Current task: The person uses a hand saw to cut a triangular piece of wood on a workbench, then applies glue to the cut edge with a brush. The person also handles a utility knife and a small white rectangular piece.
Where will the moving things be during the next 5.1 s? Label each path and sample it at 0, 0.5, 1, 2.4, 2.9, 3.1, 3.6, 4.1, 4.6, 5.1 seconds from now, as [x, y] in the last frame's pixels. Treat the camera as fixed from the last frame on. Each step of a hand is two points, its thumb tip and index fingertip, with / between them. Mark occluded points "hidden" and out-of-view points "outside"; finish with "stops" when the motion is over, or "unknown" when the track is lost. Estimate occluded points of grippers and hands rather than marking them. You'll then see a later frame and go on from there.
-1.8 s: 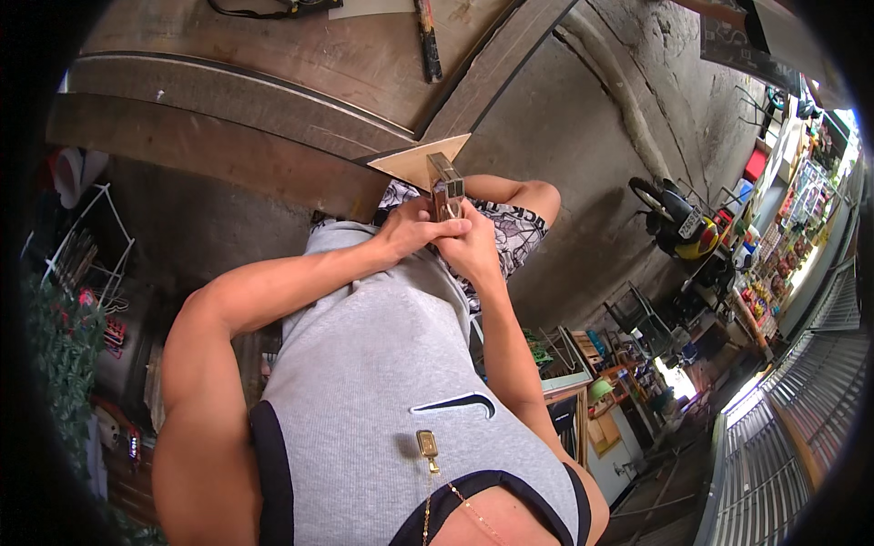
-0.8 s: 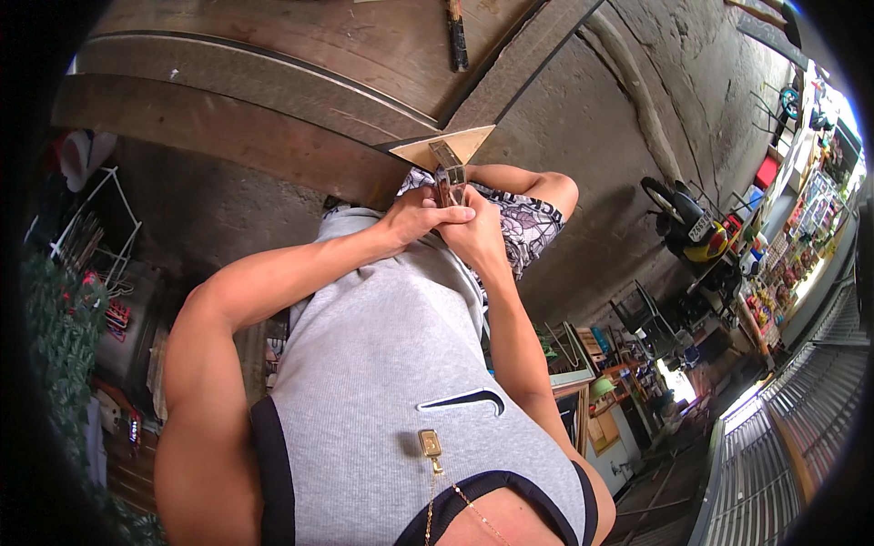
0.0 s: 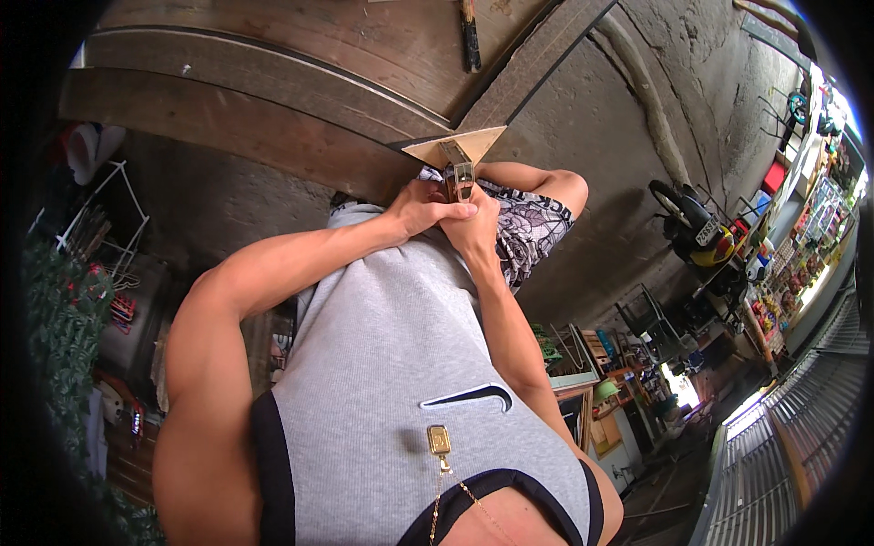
metal staple gun with yellow grip: [457, 173] [445, 178] [444, 174] [463, 186] [533, 197] [541, 210] [549, 204] [682, 222] [730, 225] [760, 142]
left hand: [468, 209]/[460, 206] [462, 217]/[455, 217] [453, 212]/[452, 205] [473, 230]/[462, 216] [470, 189]/[483, 192] [472, 187]/[480, 184] [453, 180]/[464, 167] [559, 167]/[568, 147] [722, 211]/[709, 182] [774, 136]/[755, 131]
right hand: [438, 200]/[448, 192] [431, 212]/[441, 201] [426, 207]/[436, 195] [451, 224]/[452, 209] [492, 224]/[508, 197] [505, 238]/[525, 204] [586, 254]/[538, 186] [711, 277]/[706, 219] [742, 246]/[744, 228] [763, 153]/[759, 126]

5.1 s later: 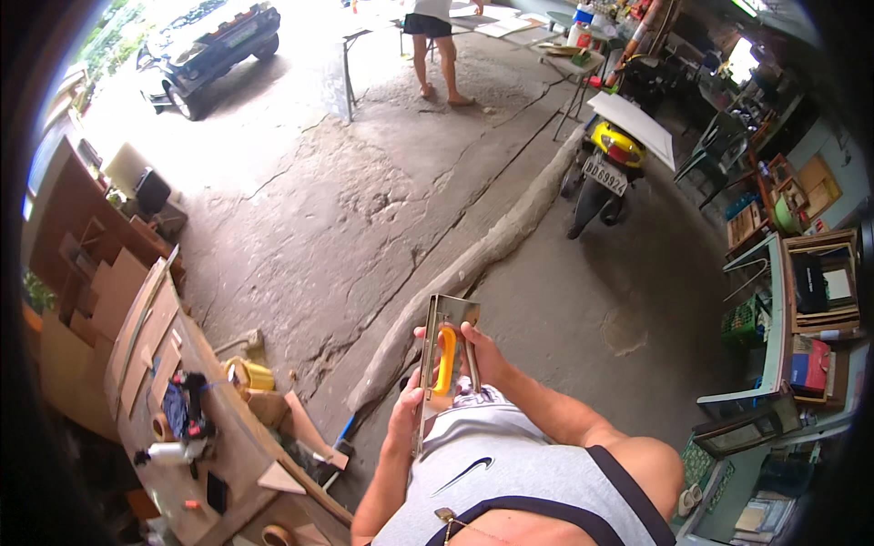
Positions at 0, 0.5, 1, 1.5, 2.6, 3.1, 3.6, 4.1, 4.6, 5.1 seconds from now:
metal staple gun with yellow grip: [447, 355] [330, 226] [235, 178] [184, 185] [102, 351] [100, 417] [90, 456] [99, 480] [103, 485] hidden
left hand: [420, 392]/[437, 360] [307, 236]/[331, 230] [223, 187]/[240, 179] [169, 189]/[182, 179] [103, 353]/[104, 347] [98, 418]/[102, 415] [89, 460]/[92, 454] unknown
right hand: [463, 325]/[428, 334] [345, 199]/[330, 218] [236, 156]/[236, 174] [186, 174]/[192, 192] [117, 278]/[125, 281] [89, 371]/[93, 374] [85, 395]/[88, 396] [74, 413]/[76, 414] unknown

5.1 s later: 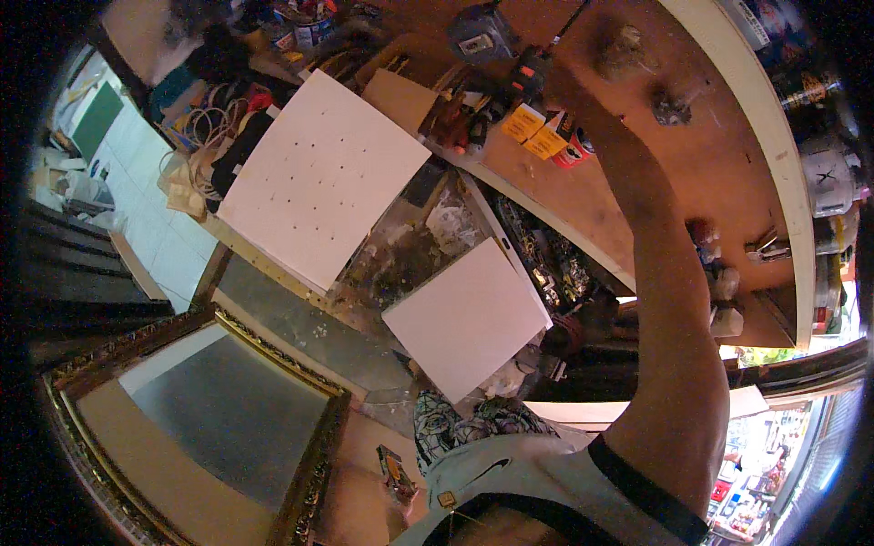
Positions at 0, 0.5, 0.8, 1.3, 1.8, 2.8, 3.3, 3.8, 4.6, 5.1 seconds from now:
metal staple gun with yellow grip: [396, 474] [379, 461] [379, 456] [395, 446] [526, 452] [694, 515] [705, 513] [722, 502] [738, 499] [737, 505]
strip of staples: hidden hidden hidden [716, 371] [669, 527] [696, 528] hidden hidden hidden hidden
left hand: [384, 469]/[400, 460] [366, 455]/[383, 448] [366, 449]/[382, 443] [383, 443]/[395, 438] [536, 447]/[528, 445] [697, 511]/[687, 514] [709, 513]/[700, 512] [726, 498]/[718, 501] [762, 467]/[756, 475] [747, 496]/[739, 500]
right hand: [529, 86]/[530, 76] [540, 93]/[534, 83] [569, 98]/[567, 92] [708, 380]/[713, 370] [662, 531]/[667, 526] [692, 531]/[699, 528] [710, 516]/[713, 512] [723, 506]/[731, 501] [734, 509]/[735, 506] [734, 509]/[733, 510]

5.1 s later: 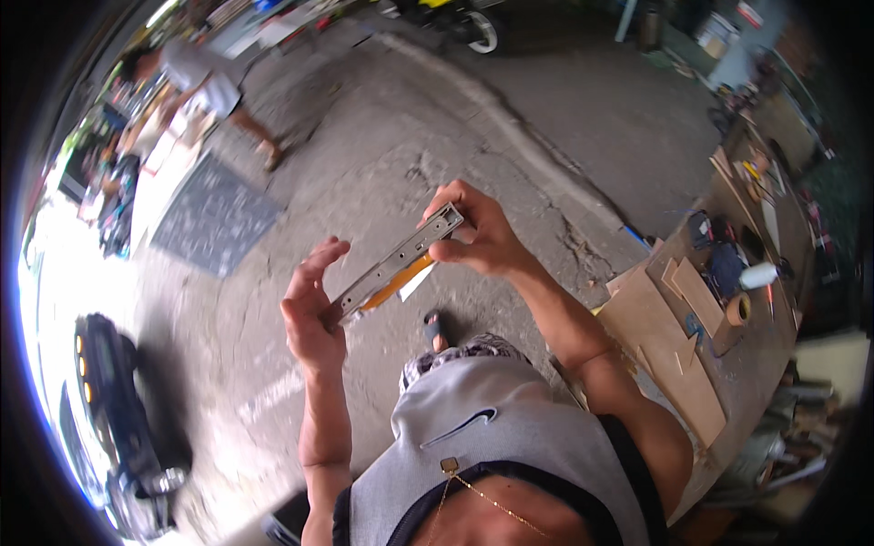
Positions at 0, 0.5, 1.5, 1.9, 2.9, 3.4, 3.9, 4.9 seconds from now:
metal staple gun with yellow grip: [396, 269] [528, 111] [674, 51] [703, 71] [735, 99] [741, 115] stops
left hand: [289, 311]/[343, 257] [487, 64]/[504, 73] [661, 31]/[670, 29] [700, 50]/[706, 55] [735, 94]/[734, 104] [739, 101]/[736, 109] stops
right hand: [431, 258]/[427, 218] [561, 123]/[564, 126] [689, 66]/[689, 71] [717, 78]/[717, 82] [737, 92]/[733, 97] [740, 103]/[740, 110] stops

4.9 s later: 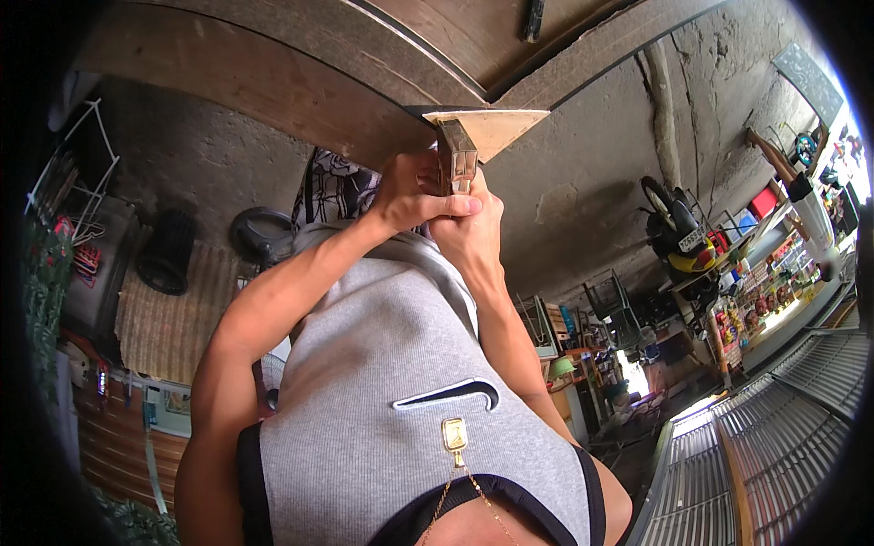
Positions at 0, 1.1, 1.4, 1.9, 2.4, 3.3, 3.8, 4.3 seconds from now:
metal staple gun with yellow grip: [456, 156] [451, 160] [451, 156] [459, 164] [453, 161] [458, 165] stops
left hand: [471, 203]/[459, 184] [467, 209]/[455, 183] [466, 205]/[454, 185] [475, 214]/[463, 186] [471, 210]/[459, 189] [475, 213]/[460, 188] [475, 223]/[467, 189] [479, 215]/[468, 195]
right hand: [441, 198]/[447, 178] [439, 200]/[437, 177] [436, 195]/[435, 180] [446, 207]/[447, 182] [441, 206]/[443, 187] [442, 211]/[447, 190] [450, 215]/[449, 192] [449, 212]/[452, 192]

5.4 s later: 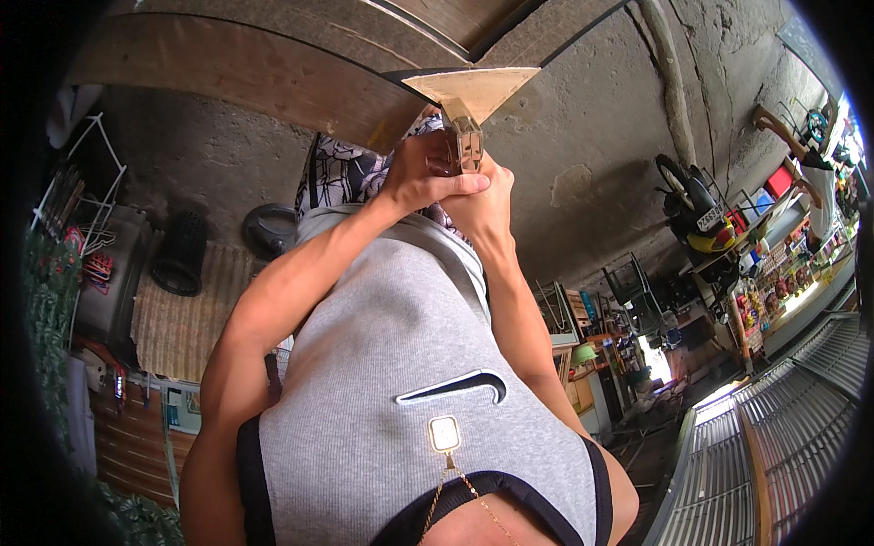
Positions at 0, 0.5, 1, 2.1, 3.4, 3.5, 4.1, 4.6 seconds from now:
metal staple gun with yellow grip: [463, 136] [468, 150] [459, 138] [469, 153] [489, 132] [491, 129] [489, 116] [490, 123]
left hand: [480, 185]/[472, 159] [488, 192]/[474, 163] [477, 185]/[473, 159] [489, 200]/[475, 171] [493, 185]/[480, 161] [497, 183]/[486, 165] [497, 157]/[490, 164] [502, 170]/[496, 170]
right hand: [450, 179]/[446, 161] [457, 188]/[453, 166] [453, 179]/[450, 160] [461, 196]/[459, 176] [470, 177]/[470, 162] [473, 175]/[473, 160] [473, 167]/[499, 96] [470, 167]/[482, 148]

